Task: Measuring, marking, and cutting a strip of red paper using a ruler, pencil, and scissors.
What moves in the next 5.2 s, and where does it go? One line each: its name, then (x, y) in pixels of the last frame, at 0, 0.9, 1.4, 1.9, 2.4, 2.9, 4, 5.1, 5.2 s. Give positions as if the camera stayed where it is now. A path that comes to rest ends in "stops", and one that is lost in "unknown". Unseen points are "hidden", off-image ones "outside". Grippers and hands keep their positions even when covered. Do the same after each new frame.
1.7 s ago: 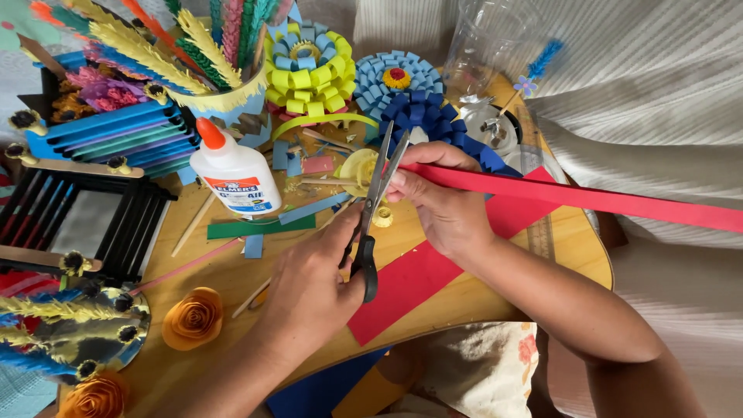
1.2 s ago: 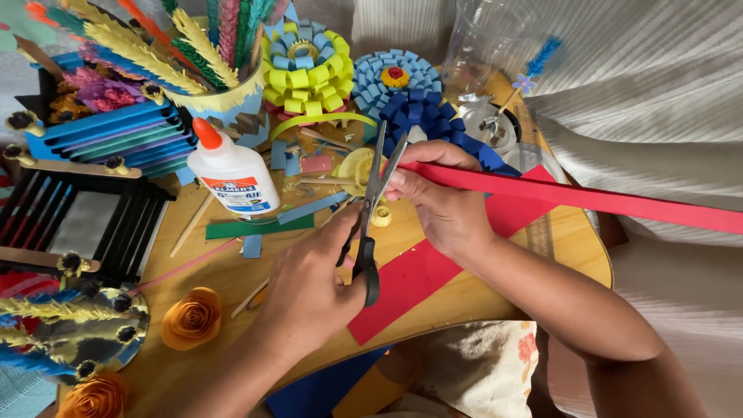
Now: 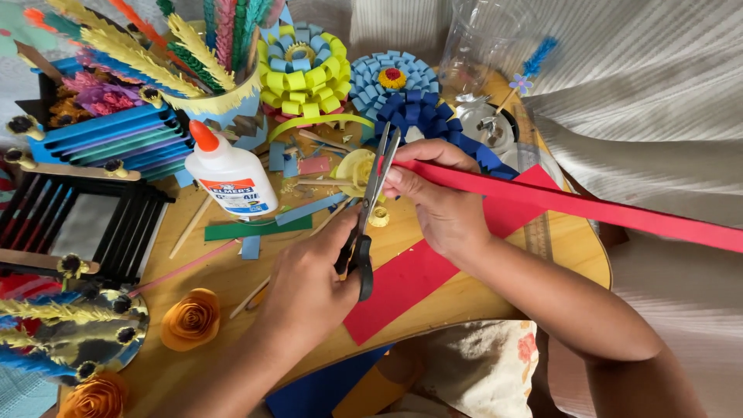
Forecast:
long narrow folded red paper strip: (564, 202) (563, 203) (561, 207) (560, 208) (558, 209) (558, 209) (557, 209) (556, 213) (556, 215)

